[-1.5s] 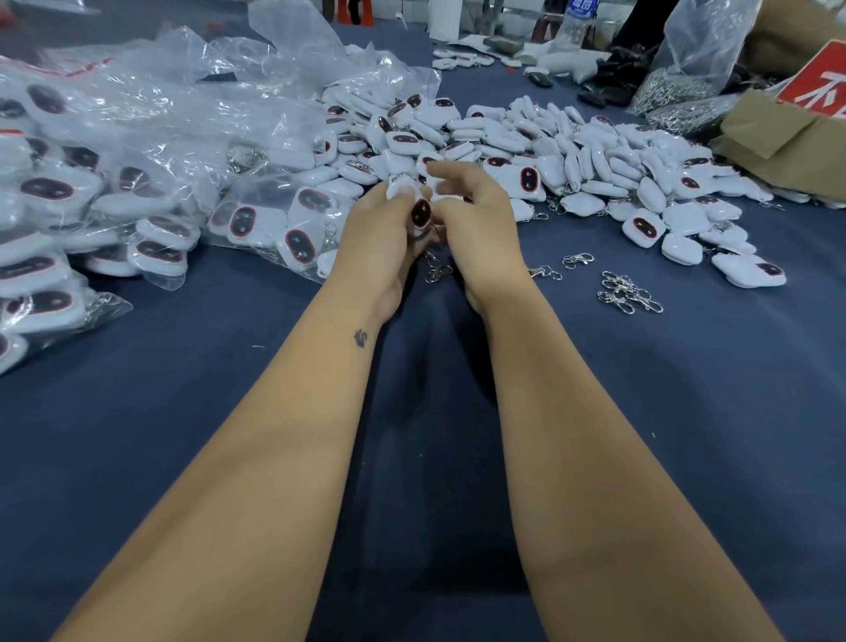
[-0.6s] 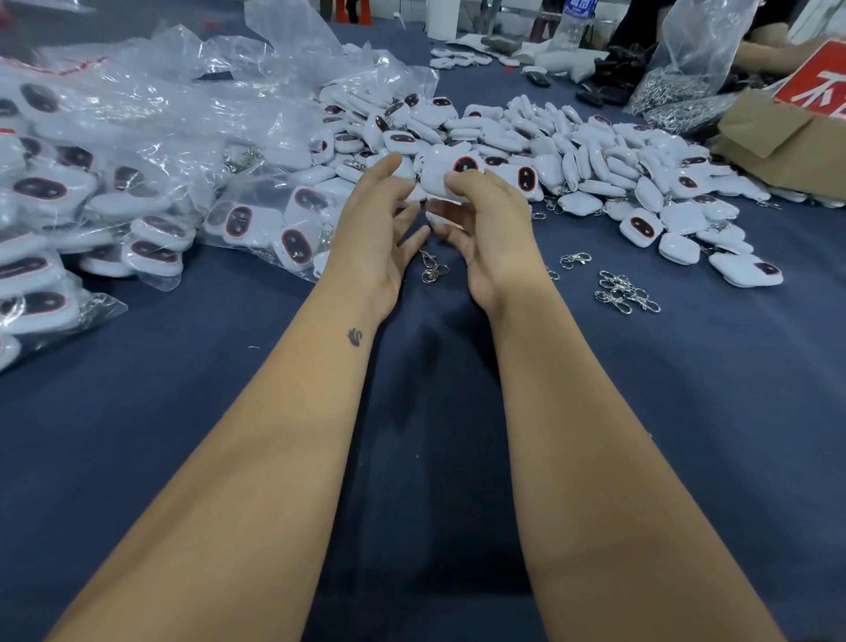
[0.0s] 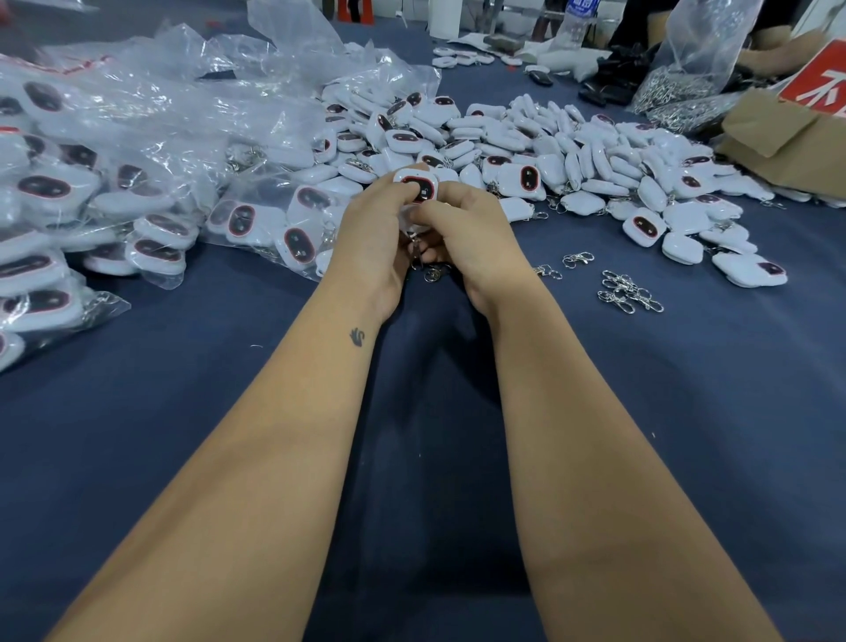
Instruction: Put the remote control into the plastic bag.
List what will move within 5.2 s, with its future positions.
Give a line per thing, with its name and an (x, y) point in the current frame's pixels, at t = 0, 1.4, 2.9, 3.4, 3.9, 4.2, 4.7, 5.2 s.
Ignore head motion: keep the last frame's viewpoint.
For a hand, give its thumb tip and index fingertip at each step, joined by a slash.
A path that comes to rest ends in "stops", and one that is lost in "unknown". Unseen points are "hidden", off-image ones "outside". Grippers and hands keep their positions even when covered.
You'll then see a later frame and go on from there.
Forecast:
white remote control with keychain clasp: (415, 196) (417, 200) (471, 175) (433, 175) (403, 203) (408, 204) hidden hidden
clear zip bag full of remotes: (280, 225) (280, 225) (280, 225) (270, 224) (269, 225) (259, 225) (265, 225) (280, 223)
left hand: (413, 195)/(428, 192) (419, 200)/(433, 195) (363, 180)/(392, 159) (361, 182)/(377, 172) (377, 224)/(356, 202) (354, 195)/(366, 192) (369, 159)/(373, 153) (365, 220)/(383, 186)
right hand: (410, 218)/(408, 213) (419, 202)/(421, 215) (458, 197)/(475, 194) (419, 202)/(426, 185) (389, 217)/(404, 211) (405, 230)/(418, 230) (396, 239)/(367, 227) (449, 233)/(450, 182)

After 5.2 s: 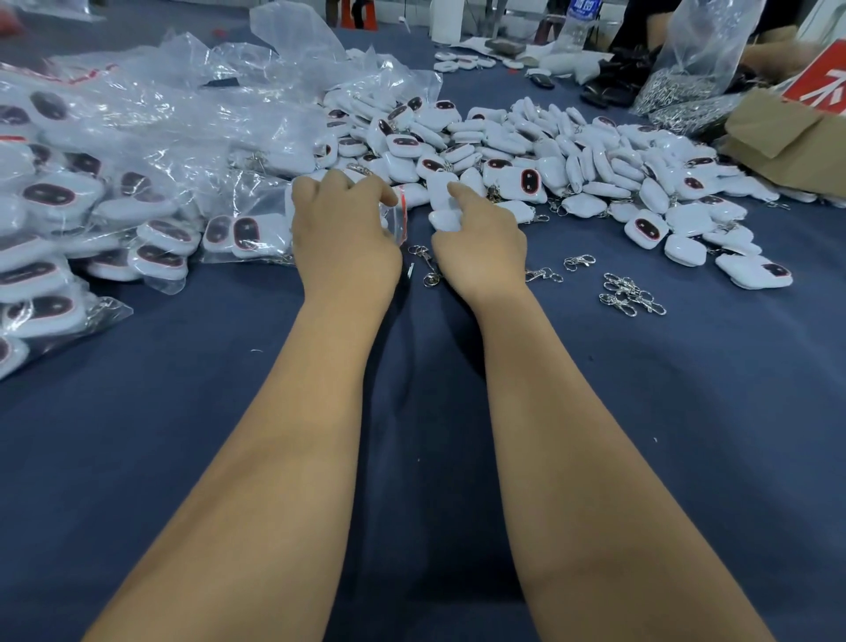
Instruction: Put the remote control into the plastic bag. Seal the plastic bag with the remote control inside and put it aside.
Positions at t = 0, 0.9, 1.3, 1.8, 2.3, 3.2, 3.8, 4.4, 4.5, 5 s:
white remote control with keychain clasp: (446, 200) (437, 194) (426, 204) (424, 205) (423, 206) (450, 192) (435, 185) (382, 184) hidden hidden
clear zip bag full of remotes: (280, 228) (284, 227) (284, 227) (284, 227) (284, 227) (284, 227) (269, 228) (263, 225) (265, 221) (436, 206)
left hand: (365, 224)/(383, 191) (405, 179)/(426, 176) (420, 187)/(436, 191) (416, 202)/(430, 175) (413, 205)/(428, 176) (440, 203)/(460, 168) (381, 223)/(356, 191) (358, 165)/(369, 165) (366, 163)/(376, 164) (470, 225)/(455, 163)
right hand: (449, 237)/(450, 186) (433, 222)/(420, 202) (426, 228)/(410, 210) (430, 212)/(418, 206) (424, 201)/(418, 206) (450, 197)/(438, 197) (428, 186)/(432, 183) (385, 208)/(387, 213) (380, 212)/(371, 223) (475, 205)/(473, 202)

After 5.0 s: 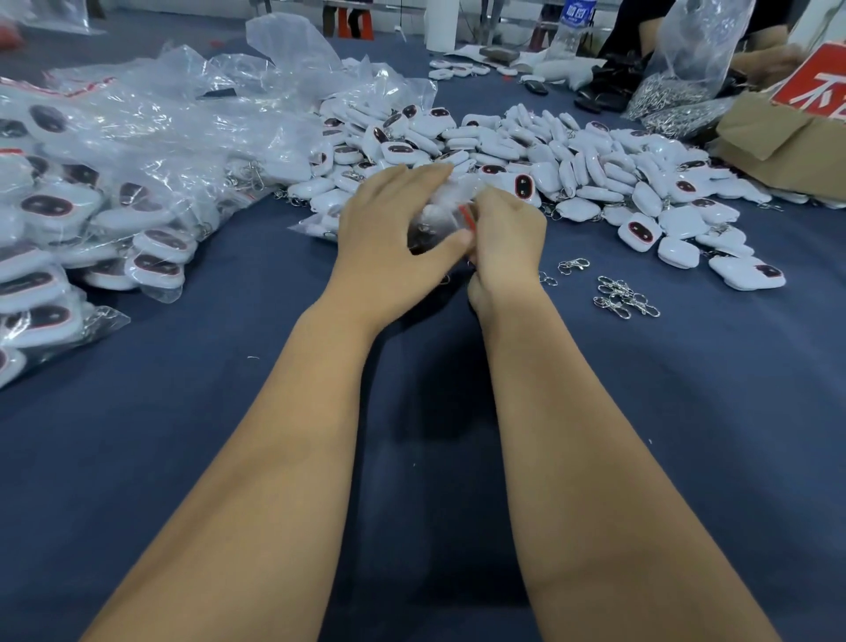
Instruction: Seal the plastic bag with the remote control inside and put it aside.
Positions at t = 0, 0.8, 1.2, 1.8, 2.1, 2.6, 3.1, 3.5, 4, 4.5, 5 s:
clear zip bag full of remotes: (430, 212) (386, 200) (392, 195) (389, 199) (385, 200) (390, 202) (394, 200) (399, 201) stops
left hand: (464, 229)/(448, 169) (354, 152)/(368, 164) (341, 136)/(358, 154) (337, 144)/(344, 146) (333, 149)/(337, 151) (344, 146)/(357, 161) (356, 143)/(370, 161) (372, 151)/(376, 169) (398, 156)/(394, 179) (354, 137)/(379, 157) (371, 157)/(393, 171)
right hand: (469, 210)/(466, 207) (437, 164)/(431, 165) (449, 155)/(445, 154) (452, 166)/(451, 168) (435, 164)/(439, 171) (427, 163)/(428, 163) (421, 164)/(422, 159) (407, 168)/(402, 170) (401, 172)/(401, 172) (433, 159)/(431, 164) (438, 152)/(431, 169)

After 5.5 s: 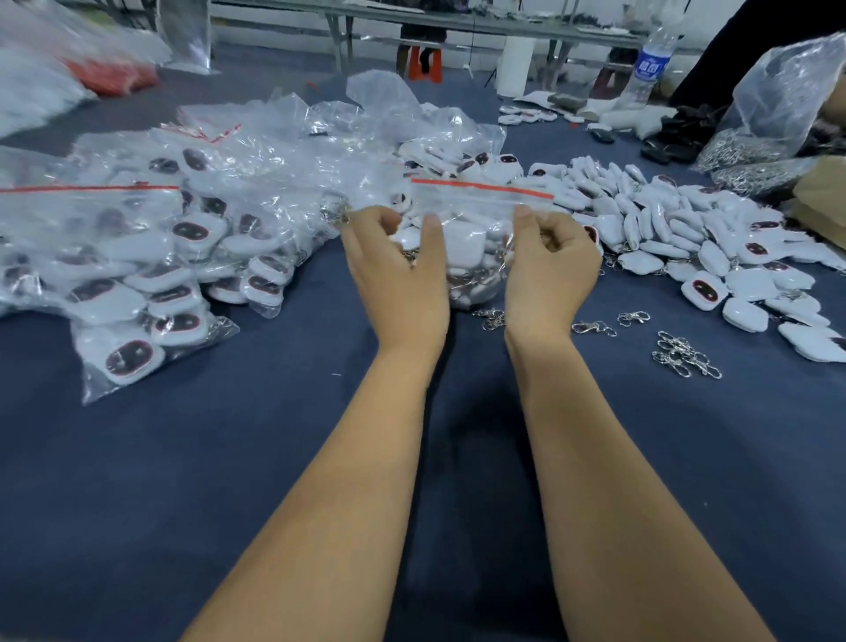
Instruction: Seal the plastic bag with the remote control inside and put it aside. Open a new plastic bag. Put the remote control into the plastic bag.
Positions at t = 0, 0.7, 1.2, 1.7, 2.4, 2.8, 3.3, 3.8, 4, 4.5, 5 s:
clear zip bag full of remotes: (469, 241) (98, 180) (170, 194) stops
clear zip bag with red strip: hidden hidden (328, 181) (416, 228) (382, 245) (370, 257) stops
white remote control with keychain clasp: hidden (566, 264) (566, 264) (566, 264) (566, 264) (534, 265) (500, 225) (475, 251) (479, 254) (475, 248) (476, 255)
left hand: (428, 218)/(407, 221) (65, 126)/(5, 75) (100, 109)/(121, 80) (431, 258)/(416, 232) (446, 248)/(478, 216) (471, 271)/(427, 289) (445, 247)/(451, 249) (466, 235)/(481, 227) (461, 234)/(486, 240) (468, 237)/(486, 237) (471, 246)/(489, 234)
right hand: (521, 210)/(514, 231) (283, 190)/(282, 147) (329, 194)/(332, 208) (449, 286)/(443, 269) (491, 251)/(483, 233) (535, 278)/(532, 247) (509, 225)/(503, 221) (475, 262)/(466, 247) (478, 264)/(470, 250) (476, 261)/(465, 250) (482, 250)/(470, 244)

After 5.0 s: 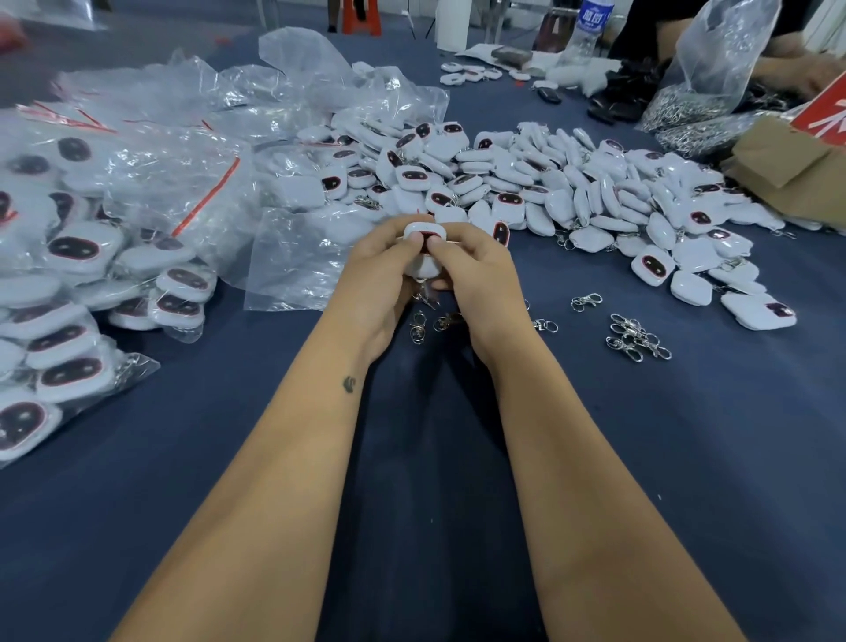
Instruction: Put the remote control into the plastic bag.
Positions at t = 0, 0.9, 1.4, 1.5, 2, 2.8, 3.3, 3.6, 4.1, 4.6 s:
clear zip bag with red strip: (312, 259) (312, 259) (312, 259) (312, 259) (316, 260) (311, 254) (306, 261) (310, 266) (293, 258) (307, 266)
white remote control with keychain clasp: (424, 248) (423, 255) (428, 252) (440, 241) (477, 223) (430, 211) (418, 240) (425, 239) (371, 255) (313, 271)
white remote control with keychain clasp: (490, 228) (490, 228) (490, 228) (490, 228) (490, 228) (490, 228) (490, 228) (490, 228) (482, 234) (471, 260)
left hand: (417, 240)/(436, 225) (413, 252)/(433, 226) (420, 250)/(440, 228) (415, 233)/(433, 214) (409, 271)/(403, 258) (399, 224)/(408, 232) (394, 224)/(405, 229) (405, 242)/(416, 241) (372, 213)/(378, 217) (389, 266)/(402, 253)
right hand: (430, 243)/(416, 238) (429, 246)/(416, 242) (432, 253)/(421, 244) (444, 241)/(436, 235) (458, 236)/(473, 221) (426, 226)/(421, 215) (408, 251)/(441, 282) (415, 243)/(438, 283) (470, 240)/(475, 203) (474, 266)/(469, 246)

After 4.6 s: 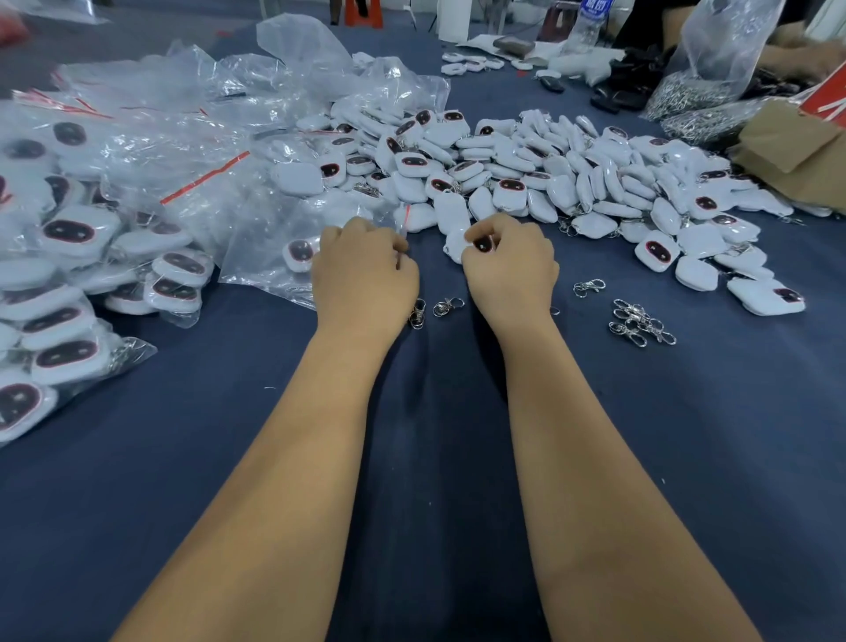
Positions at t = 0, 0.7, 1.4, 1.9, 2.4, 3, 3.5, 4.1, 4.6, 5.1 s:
white remote control with keychain clasp: (471, 244) (434, 229) (424, 237) (424, 241) (423, 241) (421, 236) (426, 236) (471, 214) (479, 210) (423, 221)
left hand: (388, 252)/(402, 239) (428, 252)/(430, 205) (420, 257)/(423, 216) (417, 250)/(433, 211) (414, 246)/(434, 213) (408, 240)/(428, 213) (412, 241)/(432, 212) (388, 225)/(401, 206) (389, 256)/(388, 254) (392, 224)/(406, 224)
right hand: (474, 252)/(469, 232) (440, 225)/(458, 185) (429, 241)/(410, 223) (433, 247)/(414, 232) (435, 246)/(414, 231) (411, 260)/(409, 227) (418, 257)/(416, 228) (460, 223)/(478, 215) (465, 217)/(476, 208) (411, 231)/(422, 235)

